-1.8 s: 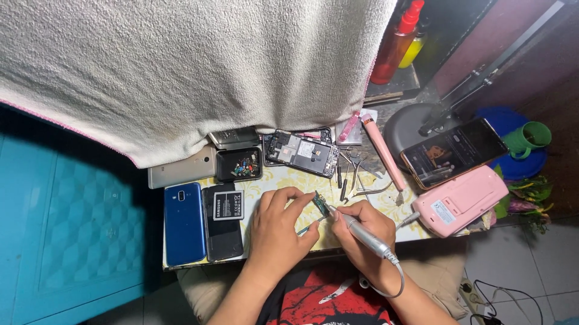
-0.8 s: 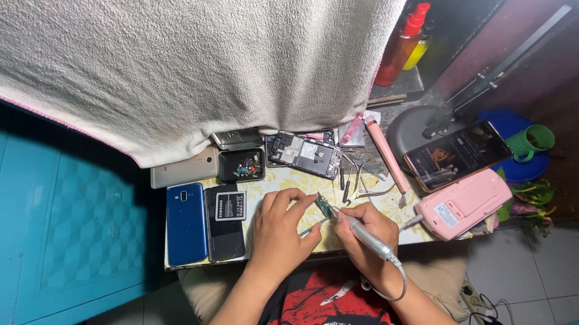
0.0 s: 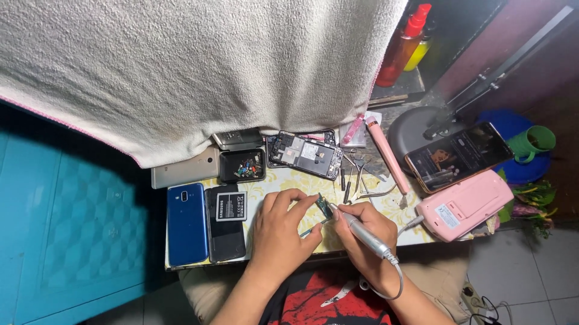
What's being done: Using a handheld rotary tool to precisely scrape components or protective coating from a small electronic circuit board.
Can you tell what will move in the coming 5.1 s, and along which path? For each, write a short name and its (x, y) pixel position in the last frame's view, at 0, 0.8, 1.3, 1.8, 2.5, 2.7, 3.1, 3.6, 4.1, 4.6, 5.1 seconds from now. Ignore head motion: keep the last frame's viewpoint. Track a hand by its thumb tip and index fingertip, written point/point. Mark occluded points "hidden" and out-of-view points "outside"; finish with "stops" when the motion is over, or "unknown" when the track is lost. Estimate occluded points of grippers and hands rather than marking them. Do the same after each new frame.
silver handheld rotary tool: (365, 236) (367, 238) (367, 237) (365, 234) (364, 234) (364, 234) (365, 236) (366, 238) (367, 238) (377, 235) (379, 235)
left hand: (317, 226)/(315, 198) (317, 225)/(316, 198) (317, 226)/(315, 197) (317, 225)/(315, 198) (317, 226)/(315, 197) (317, 226)/(315, 197) (317, 225)/(315, 197) (317, 226)/(316, 197) (317, 225)/(316, 197) (329, 232)/(317, 198) (330, 237)/(316, 206)
right hand: (337, 216)/(340, 211) (339, 216)/(343, 215) (337, 216)/(341, 214) (337, 215)/(340, 211) (337, 214)/(341, 209) (338, 214)/(342, 209) (338, 215)/(342, 211) (339, 218)/(343, 216) (339, 216)/(343, 214) (352, 212)/(354, 211) (353, 210)/(358, 198)

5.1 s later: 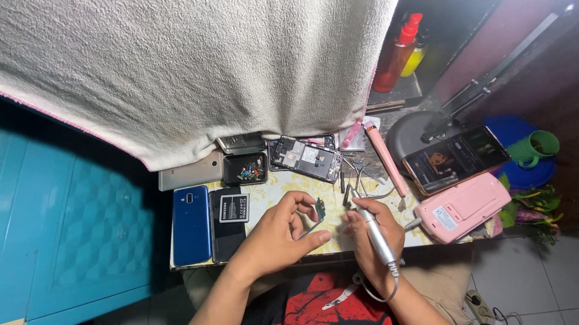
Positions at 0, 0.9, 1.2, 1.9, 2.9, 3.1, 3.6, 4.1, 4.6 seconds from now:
silver handheld rotary tool: (376, 237) (366, 260) (370, 257) (367, 257) stops
small blue-green circuit board: (318, 217) (301, 221) stops
left hand: (327, 237)/(314, 208) (313, 232)/(303, 209) (333, 268)/(324, 225) (326, 257)/(320, 226) (326, 257)/(320, 222) (324, 258)/(321, 222) (325, 257)/(315, 222) stops
right hand: (350, 212)/(356, 200) (341, 243)/(349, 235) (344, 242)/(352, 234) (342, 240)/(350, 234) (340, 239)/(348, 234) stops

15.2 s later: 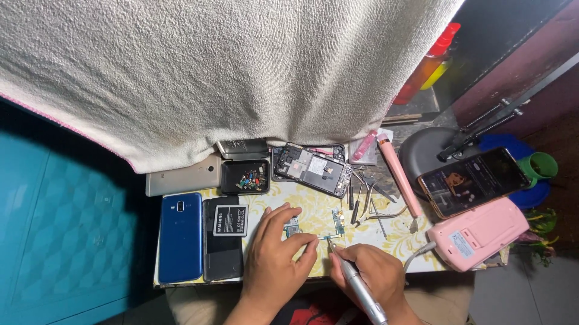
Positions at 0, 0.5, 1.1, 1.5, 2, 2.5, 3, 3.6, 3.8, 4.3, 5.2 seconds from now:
left hand: (314, 240)/(314, 241) (312, 240)/(312, 240) (313, 239)/(313, 240) (314, 240)/(311, 240) (314, 238)/(310, 240) (311, 242)/(308, 233) (308, 244)/(306, 230) (307, 242)/(304, 230) (308, 242)/(302, 227) (308, 244)/(299, 223) (303, 243)/(297, 223)
right hand: (333, 256)/(343, 255) (332, 257)/(342, 256) (331, 255)/(341, 255) (331, 255)/(340, 254) (330, 255)/(340, 254) (328, 267)/(338, 255) (334, 262)/(339, 252) stops

